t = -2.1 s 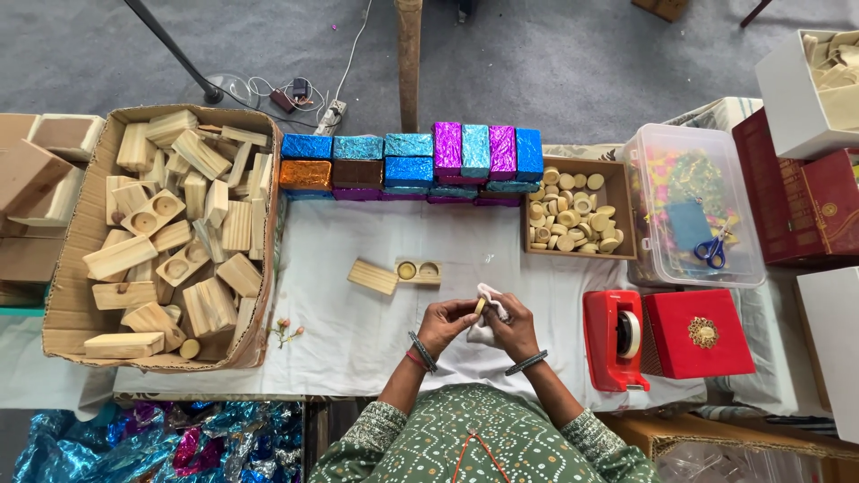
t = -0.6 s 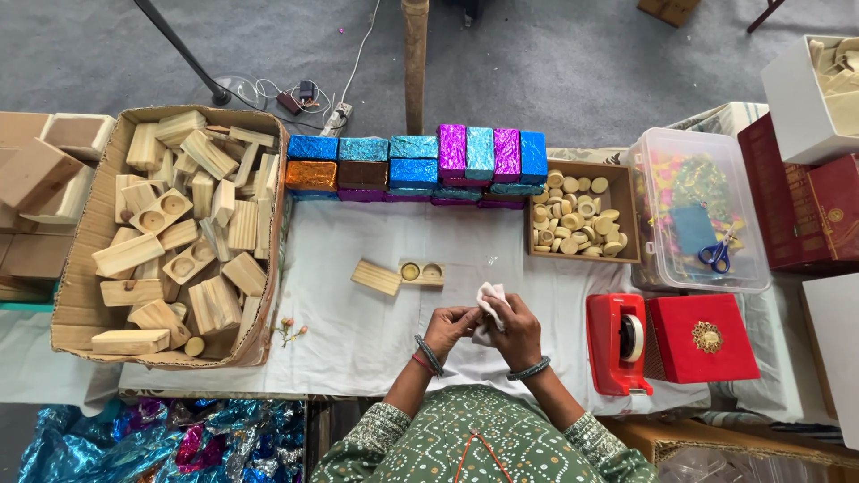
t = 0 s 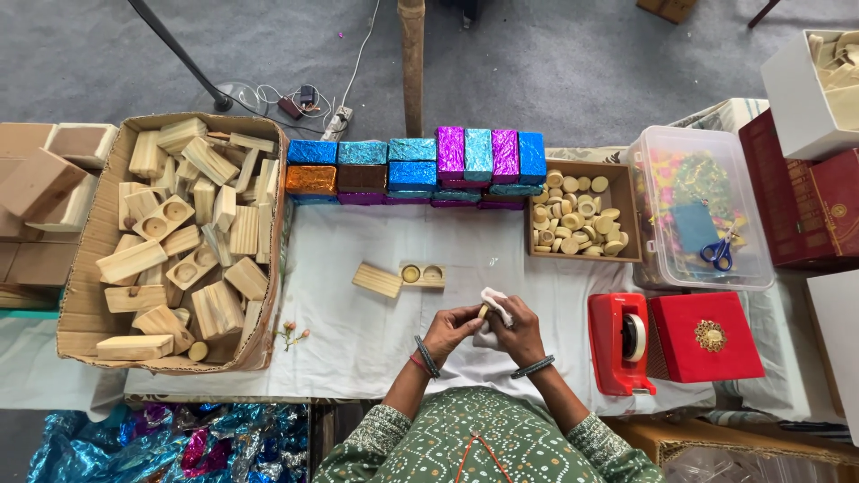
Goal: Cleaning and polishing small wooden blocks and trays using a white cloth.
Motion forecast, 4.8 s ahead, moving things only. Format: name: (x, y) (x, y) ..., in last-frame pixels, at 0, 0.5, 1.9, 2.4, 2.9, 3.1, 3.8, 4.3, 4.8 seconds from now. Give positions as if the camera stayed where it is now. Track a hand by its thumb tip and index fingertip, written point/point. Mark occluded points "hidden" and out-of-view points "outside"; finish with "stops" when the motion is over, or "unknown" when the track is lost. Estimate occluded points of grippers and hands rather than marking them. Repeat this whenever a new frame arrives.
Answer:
white cloth: (494, 311) (488, 310) (483, 298) (482, 306) (490, 309) (488, 305) (486, 314) (486, 321) (483, 329)
small round wooden cup: (483, 311) hidden (470, 307) (469, 303) (479, 300) (478, 313) (471, 302) (474, 312) (469, 300)
left hand: (481, 318)/(486, 306) (478, 314)/(487, 313) (463, 305)/(468, 298) (466, 308)/(466, 299) (472, 309)/(474, 302) (472, 309)/(476, 311) (475, 314)/(470, 289) (476, 322)/(477, 300) (471, 306)/(476, 298)
right hand: (489, 315)/(488, 294) (486, 317)/(486, 299) (483, 303)/(482, 282) (477, 307)/(478, 291) (485, 305)/(485, 297) (485, 316)/(483, 295) (486, 310)/(485, 295) (481, 331)/(481, 309) (484, 316)/(477, 310)

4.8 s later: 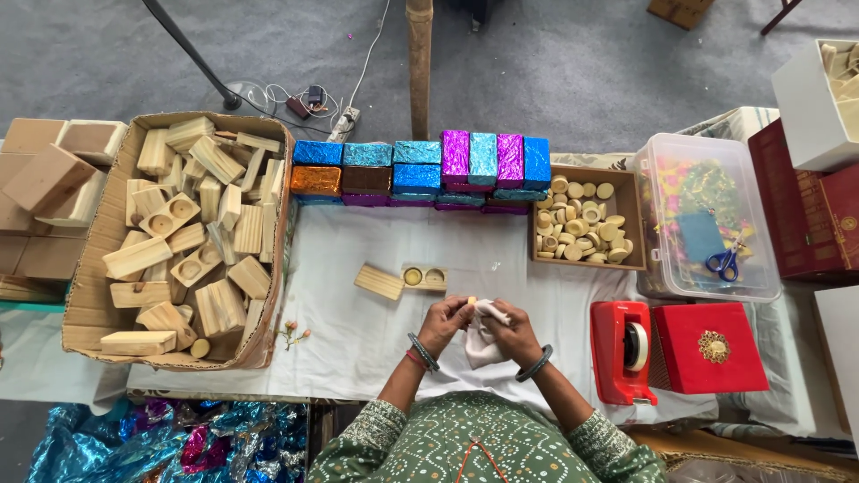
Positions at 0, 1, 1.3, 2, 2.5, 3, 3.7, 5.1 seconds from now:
white cloth: (485, 331) (480, 304) (485, 302) (487, 303) (487, 304) (486, 305) (487, 318) (485, 317)
right hand: (486, 318)/(479, 312) (477, 318)/(474, 295) (481, 316)/(481, 293) stops

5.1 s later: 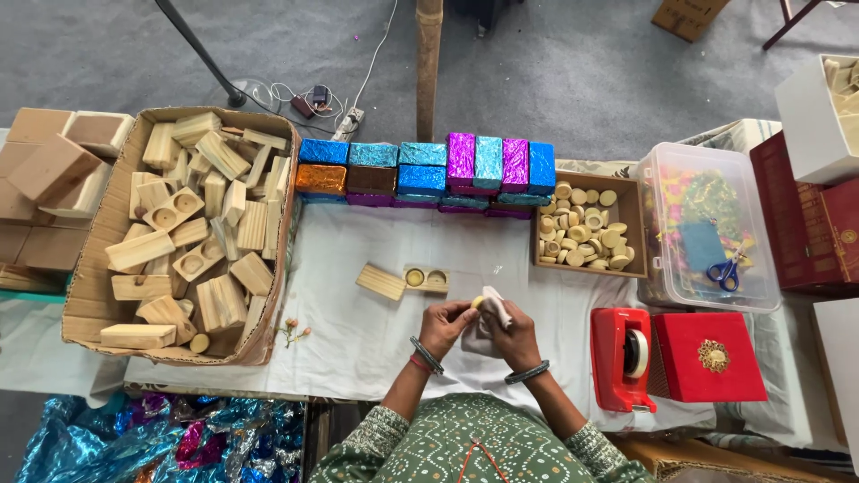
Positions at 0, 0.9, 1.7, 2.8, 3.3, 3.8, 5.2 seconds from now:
white cloth: (489, 317) (494, 308) (480, 311) (482, 302) (487, 300) (482, 311) (530, 303)
small round wooden cup: (478, 302) (479, 309) (463, 303) hidden (465, 296) (466, 296) (448, 281)
left hand: (474, 310)/(478, 303) (476, 311)/(482, 311) (458, 298)/(461, 302) (465, 297)/(482, 306) (457, 297)/(474, 300) (459, 297)/(470, 290) (432, 345)/(425, 334)
right hand: (483, 317)/(485, 297) (488, 318)/(491, 295) (480, 326)/(469, 304) (469, 322)/(473, 291) (480, 300)/(480, 283) (471, 315)/(479, 299) (448, 275)/(452, 274)

